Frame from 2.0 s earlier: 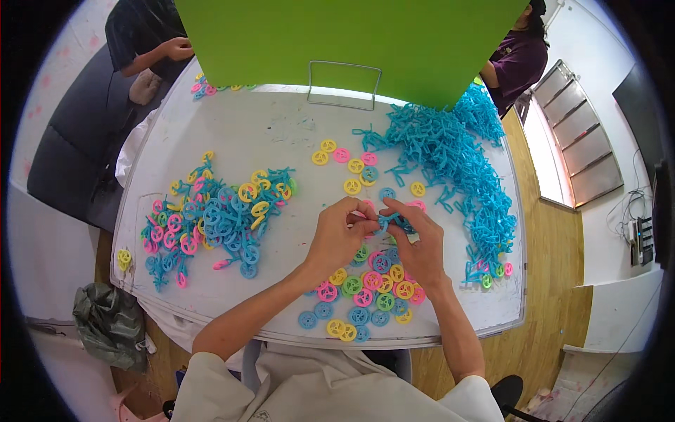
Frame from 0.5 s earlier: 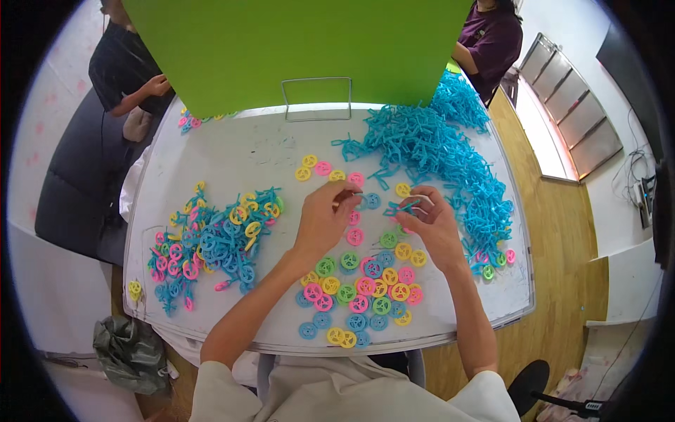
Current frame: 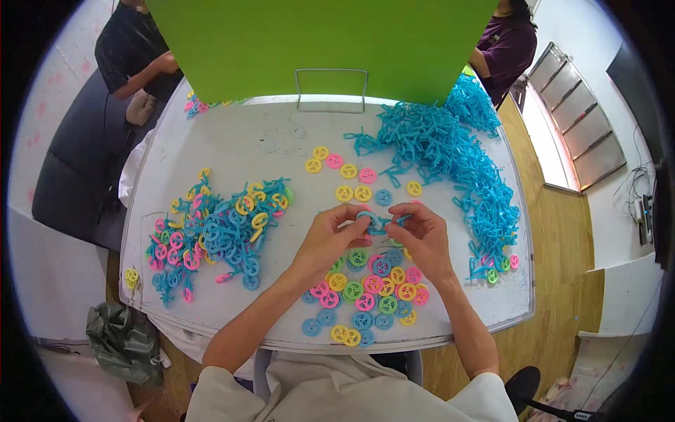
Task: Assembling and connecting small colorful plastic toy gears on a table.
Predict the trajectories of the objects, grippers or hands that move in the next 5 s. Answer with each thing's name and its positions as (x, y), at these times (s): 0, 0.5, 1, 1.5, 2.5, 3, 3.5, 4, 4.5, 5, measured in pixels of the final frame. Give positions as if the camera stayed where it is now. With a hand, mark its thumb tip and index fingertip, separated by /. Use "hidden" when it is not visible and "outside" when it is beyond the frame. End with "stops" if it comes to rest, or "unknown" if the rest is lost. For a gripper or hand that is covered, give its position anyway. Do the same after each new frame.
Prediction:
teal toy bicycle frame: (391, 222) (388, 226) (386, 228) (389, 223) (386, 226) (389, 228) (388, 228) (398, 208) (424, 211) (402, 218)
blue toy wheel: (367, 218) (365, 224) (364, 228) (372, 225) (368, 227) (369, 229) (370, 229) (384, 217) hidden hidden
blue toy wheel: (383, 197) (383, 197) (383, 197) (383, 197) (383, 197) (383, 197) (383, 197) (383, 197) (382, 205) (374, 217)
left hand: (367, 219)/(370, 217) (366, 229)/(370, 221) (361, 231)/(369, 218) (361, 226)/(371, 217) (358, 226)/(366, 218) (362, 224)/(365, 219) (363, 223)/(367, 220) (371, 228)/(380, 220) (379, 210)/(382, 196) (371, 215)/(375, 210)
right hand: (387, 228)/(387, 210) (387, 232)/(389, 216) (377, 236)/(378, 231) (386, 230)/(387, 223) (381, 231)/(389, 232) (380, 232)/(388, 232) (382, 233)/(388, 232) (393, 219)/(401, 190) (414, 203)/(403, 197) (388, 221)/(388, 215)

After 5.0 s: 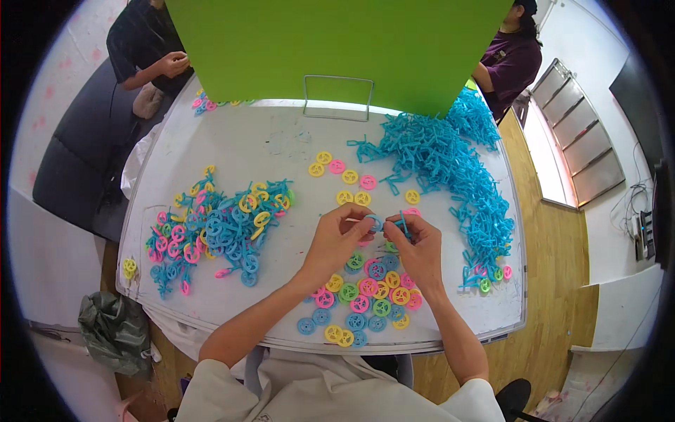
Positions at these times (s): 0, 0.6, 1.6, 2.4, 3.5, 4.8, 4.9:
teal toy bicycle frame: (400, 225) (389, 229) (390, 233) (382, 235) hidden hidden hidden
teal toy bicycle frame: hidden hidden hidden hidden (470, 197) (384, 221) (390, 225)
pink toy wheel: (361, 215) (361, 215) hidden hidden (363, 218) (361, 224) (372, 234)
left hand: (370, 220)/(374, 216) (365, 225)/(363, 223) (369, 222)/(374, 209) (364, 222)/(369, 215) (359, 228)/(364, 215) (359, 225)/(365, 220) (360, 229)/(371, 225)
right hand: (387, 227)/(387, 222) (377, 234)/(379, 226) (386, 227)/(385, 222) (383, 233)/(386, 222) (468, 201)/(470, 198) (390, 230)/(392, 214) (384, 233)/(383, 221)

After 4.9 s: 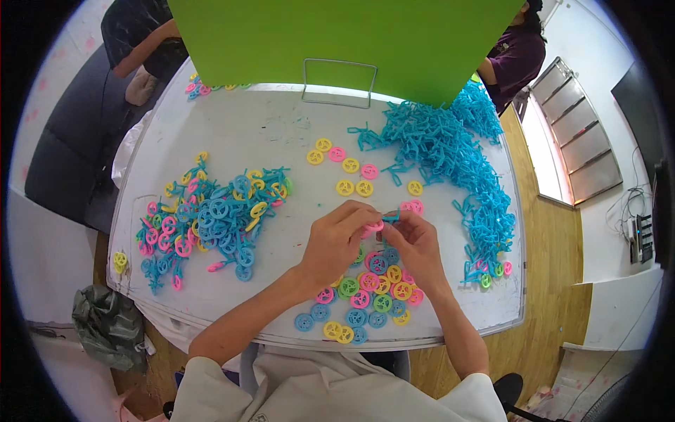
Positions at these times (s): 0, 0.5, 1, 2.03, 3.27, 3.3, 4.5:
teal toy bicycle frame: (391, 217) (392, 215) (389, 225) (383, 230) (379, 234) (379, 234) (391, 228)
left hand: (361, 220)/(372, 217) (370, 225)/(375, 201) (368, 223)/(363, 218) (364, 218)/(368, 209) (367, 216)/(368, 207) (366, 217)/(368, 207) (371, 217)/(371, 213)
right hand: (385, 226)/(384, 212) (387, 223)/(389, 212) (379, 233)/(381, 222) (382, 231)/(382, 220) (382, 224)/(384, 221) (381, 225)/(384, 221) (400, 233)/(394, 221)

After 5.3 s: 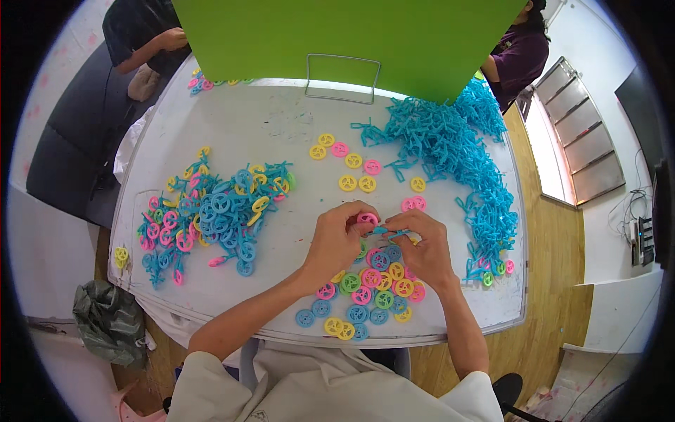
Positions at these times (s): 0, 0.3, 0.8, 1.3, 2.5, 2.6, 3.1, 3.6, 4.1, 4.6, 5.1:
teal toy bicycle frame: (390, 232) (398, 222) (398, 220) (396, 225) (280, 146) stops
pink toy wheel: (367, 220) (377, 219) (382, 221) (375, 220) (294, 138) stops
teal toy bicycle frame: hidden hidden hidden hidden (439, 190) (427, 190) (421, 201) (403, 218) (407, 209) (403, 214) (398, 219)
yellow toy wheel: (326, 139) (326, 139) (326, 139) (326, 139) (340, 172) (350, 191) hidden hidden hidden hidden hidden
pink toy wheel: (340, 149) (340, 149) (340, 149) (340, 149) (354, 183) (363, 205) (382, 210) (371, 213) (362, 215) (380, 215) (374, 215)
yellow toy wheel: (353, 160) (353, 160) (353, 160) (353, 160) (361, 198) hidden hidden hidden hidden hidden hidden
yellow toy wheel: (347, 183) (347, 183) (347, 183) (347, 183) (350, 217) (350, 219) hidden hidden hidden hidden hidden
yellow toy wheel: (367, 184) (367, 184) (367, 184) (367, 184) (378, 206) (387, 216) hidden hidden hidden hidden hidden
left hand: (363, 221)/(372, 213) (367, 217)/(385, 203) (364, 225)/(386, 207) (364, 219)/(382, 209) (364, 215)/(360, 184) (366, 234)/(366, 203) (380, 215)/(389, 194) (383, 214)/(392, 204) (362, 213)/(363, 202) (382, 212)/(382, 212) (378, 212)/(378, 210)
right hand: (396, 238)/(389, 226) (393, 227)/(393, 218) (394, 223)/(391, 218) (388, 230)/(393, 222) (444, 199)/(449, 191) (429, 201)/(434, 191) (414, 208)/(416, 197) (398, 209)/(386, 208) (400, 210)/(397, 203) (391, 223)/(389, 210) (384, 226)/(385, 210)

